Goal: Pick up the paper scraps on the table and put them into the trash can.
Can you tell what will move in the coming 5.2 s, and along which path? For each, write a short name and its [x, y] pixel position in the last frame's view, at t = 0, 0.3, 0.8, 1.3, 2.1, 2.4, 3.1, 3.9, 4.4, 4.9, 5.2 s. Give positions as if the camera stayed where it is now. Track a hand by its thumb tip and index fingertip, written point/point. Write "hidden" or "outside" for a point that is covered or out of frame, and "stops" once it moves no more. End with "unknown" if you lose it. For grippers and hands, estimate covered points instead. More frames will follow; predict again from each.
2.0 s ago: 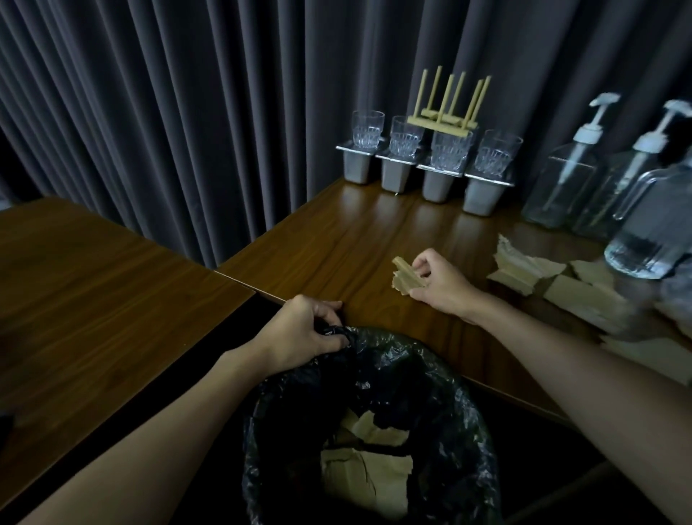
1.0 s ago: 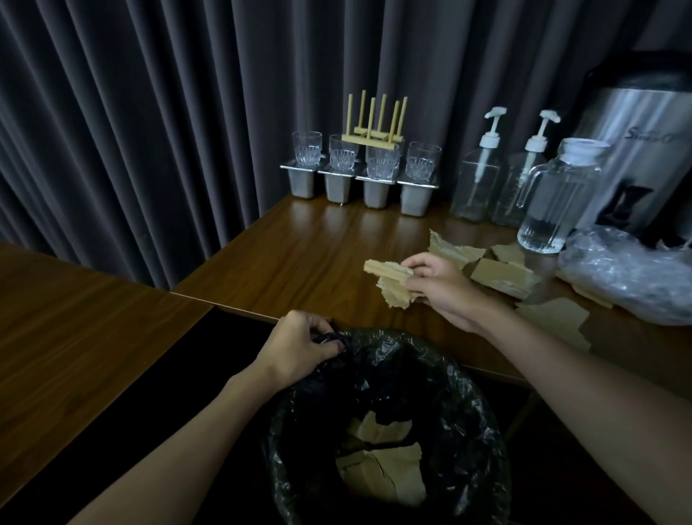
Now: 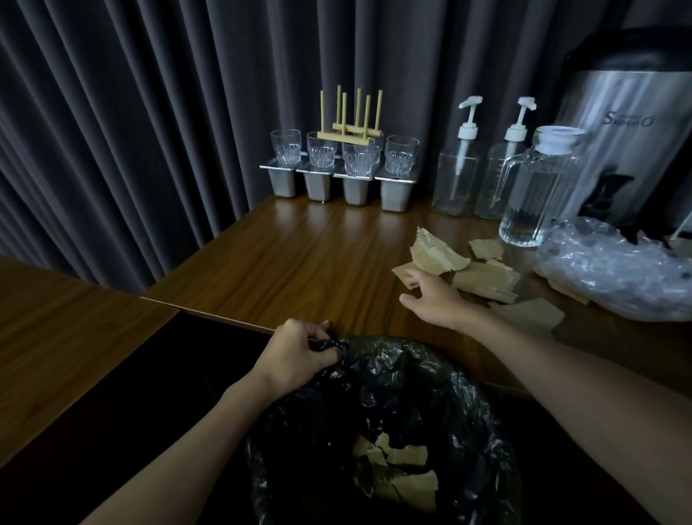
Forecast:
trash can with black liner: [384, 442] [383, 442] [377, 450] [373, 450] [385, 456] [447, 469] [452, 477] [450, 476] [449, 472] [445, 472] [438, 467]
jagged cardboard scrap: [430, 258] [418, 270] [398, 296] [405, 298] [457, 522] [457, 522] [457, 522] [457, 522] hidden hidden hidden
large torn cardboard scrap: [530, 316] [530, 316] [530, 316] [530, 316] [530, 316] [530, 316] [524, 337] [505, 520] stops
rectangular cardboard scrap: [487, 280] [487, 280] [487, 280] [487, 280] [487, 280] [487, 280] [487, 280] [487, 280] [487, 280] [487, 292] [483, 298]
left hand: [338, 350]/[333, 355] [339, 351]/[334, 355] [336, 355]/[330, 360] [334, 356]/[327, 361] [347, 360]/[340, 366] [399, 366]/[394, 372] [406, 369]/[402, 375] [402, 371]/[400, 375] [405, 372]/[402, 372] [406, 370]/[404, 372] [402, 368]/[398, 370]
right hand: [400, 293]/[404, 271] [401, 296]/[405, 277] [401, 315]/[409, 298] [417, 296]/[411, 292] [427, 331]/[422, 328] [522, 297]/[515, 290] [511, 344]/[544, 301] [497, 347]/[488, 335] [498, 309]/[514, 270] [479, 301]/[491, 306] [487, 311]/[492, 320]

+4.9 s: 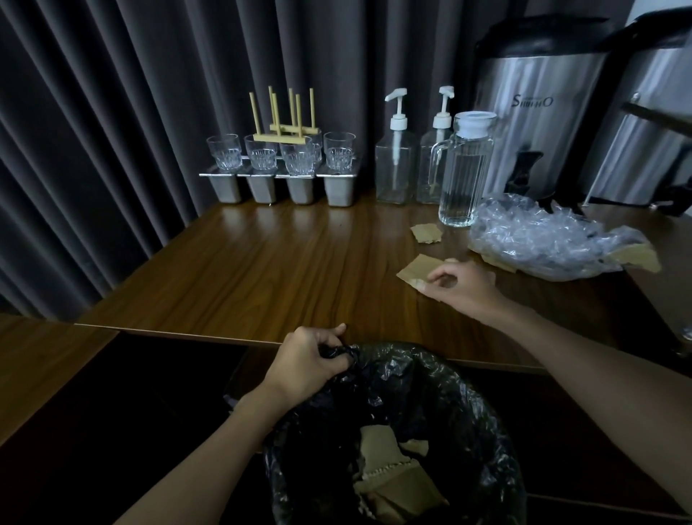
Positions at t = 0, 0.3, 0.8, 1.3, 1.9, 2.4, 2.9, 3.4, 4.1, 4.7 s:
trash can with black liner: [394, 446] [387, 443] [382, 442] [381, 444] [379, 442] [370, 432] [369, 437] [374, 444] [373, 455] [371, 442]
rectangular cardboard scrap: [425, 273] [421, 279] [417, 292] [416, 292] [391, 443] stops
small square cardboard scrap: [426, 233] [426, 233] [426, 233] [426, 233] [426, 233] [426, 233] [385, 274] [397, 290] [366, 462] [366, 462]
left hand: [352, 357]/[350, 359] [348, 355]/[344, 358] [344, 354]/[336, 356] [345, 353]/[338, 358] [345, 353]/[337, 354] [343, 351]/[343, 339] stops
right hand: [414, 282]/[427, 285] [424, 290]/[428, 299] [418, 302]/[434, 263] [424, 279]/[424, 280] [409, 286]/[409, 270] [413, 251]/[425, 227] [393, 282]/[389, 279] [395, 294]/[394, 270] [476, 280]/[487, 257] [533, 263]/[523, 249]

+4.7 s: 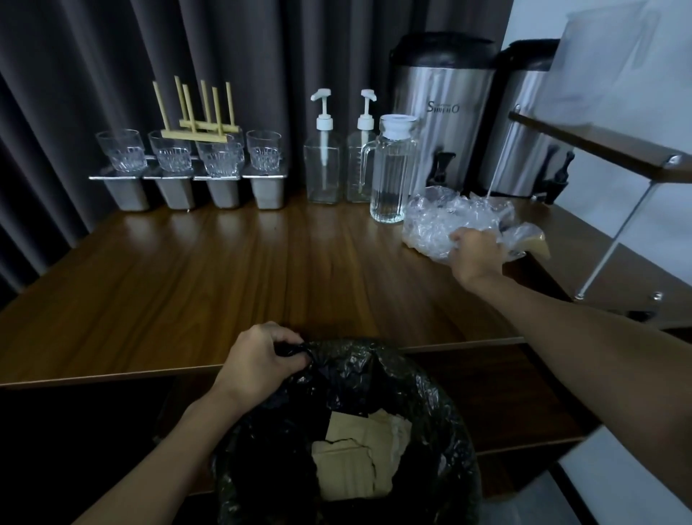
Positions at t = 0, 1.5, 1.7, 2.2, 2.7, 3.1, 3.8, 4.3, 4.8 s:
trash can with black liner: [346, 446] [353, 445] [352, 445] [348, 447] [346, 449] [346, 463] [347, 470] [346, 465] [350, 461]
crumpled clear plastic wrap: [465, 225] [371, 265] [371, 248] [382, 297] [394, 306] [379, 366] [349, 473] stops
crumpled brown paper scrap: [430, 252] [430, 252] [430, 252] [430, 252] [430, 252] [430, 252] [430, 252] [430, 252] [378, 296]
left hand: [307, 354]/[305, 343] [309, 351]/[307, 339] [311, 351]/[307, 338] [310, 353]/[309, 347] [310, 354]/[309, 353] [307, 356]/[305, 364] [310, 355]/[311, 352] [311, 356]/[312, 347] [312, 355]/[311, 346]
right hand: [462, 250]/[452, 239] [357, 290]/[364, 277] [377, 254]/[383, 250] [372, 323]/[375, 271] [385, 322]/[391, 272] [377, 391]/[361, 349] [347, 453]/[322, 400] [344, 439]/[328, 380] [364, 310]/[367, 278]

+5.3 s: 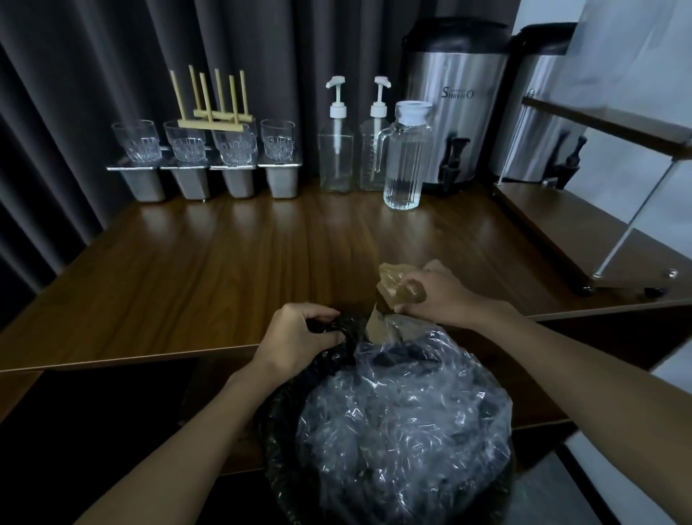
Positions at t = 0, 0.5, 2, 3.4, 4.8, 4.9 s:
trash can with black liner: [386, 428] [387, 429] [392, 436] [412, 466] outside outside
crumpled clear plastic wrap: [403, 428] [403, 428] [391, 452] outside stops
crumpled brown paper scrap: [399, 284] [424, 286] [366, 387] outside stops
left hand: [344, 335]/[340, 311] [344, 335]/[341, 323] [344, 333]/[341, 323] [314, 420]/[300, 414] outside outside
right hand: [393, 309]/[397, 283] [419, 296]/[427, 278] [375, 446]/[360, 398] [451, 362]/[427, 340] [276, 512]/[266, 459] [272, 518]/[265, 462]

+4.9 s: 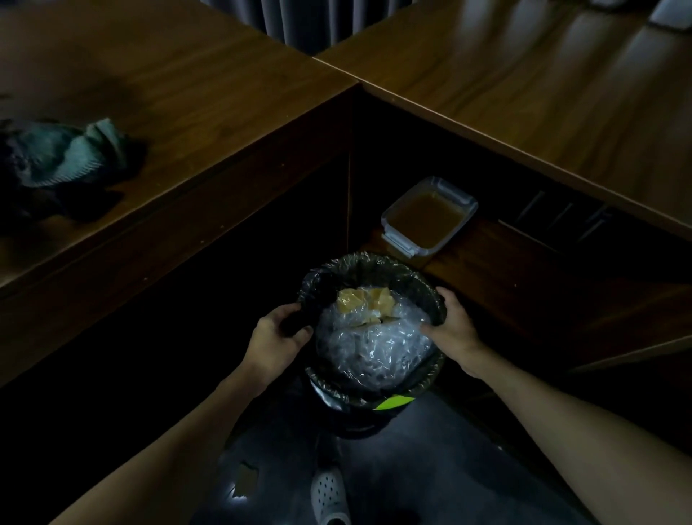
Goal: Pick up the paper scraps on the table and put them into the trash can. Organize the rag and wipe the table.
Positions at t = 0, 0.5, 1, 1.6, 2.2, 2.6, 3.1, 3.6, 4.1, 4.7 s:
trash can with black liner: [371, 332] [335, 236] stops
green rag: [67, 154] [67, 154] [107, 123] [151, 88] [187, 98] [180, 52] [187, 16] outside outside outside
left hand: [311, 325]/[300, 303] [280, 223]/[280, 212] [55, 75]/[60, 55] [108, 99]/[109, 79] [150, 84]/[152, 95] [195, 56]/[173, 30] [193, 11]/[180, 4] outside outside outside
right hand: [421, 327]/[437, 289] [372, 209]/[371, 176] [108, 115]/[118, 87] [161, 31]/[150, 28] [217, 89]/[217, 87] [184, 14]/[176, 12] outside outside outside outside

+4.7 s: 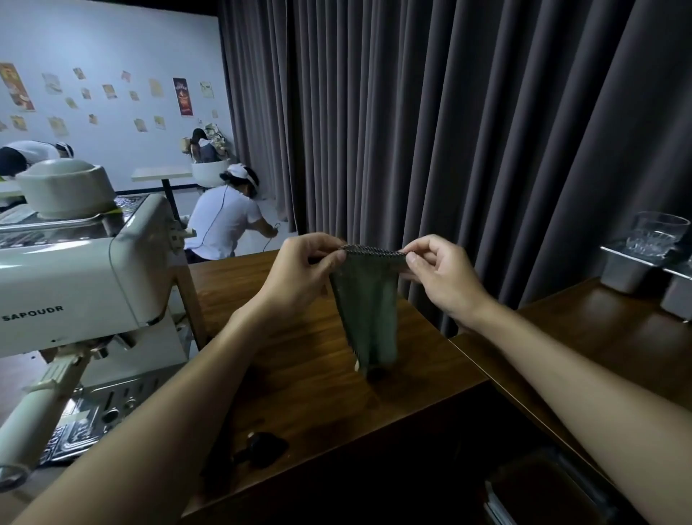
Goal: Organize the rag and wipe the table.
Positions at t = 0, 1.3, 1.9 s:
green rag: [368, 306] [358, 368] [305, 397]
left hand: [342, 252]/[349, 254] [347, 384]/[350, 356] [295, 427]/[290, 391]
right hand: [409, 255]/[402, 254] [368, 381]/[364, 345] [316, 414]/[310, 374]

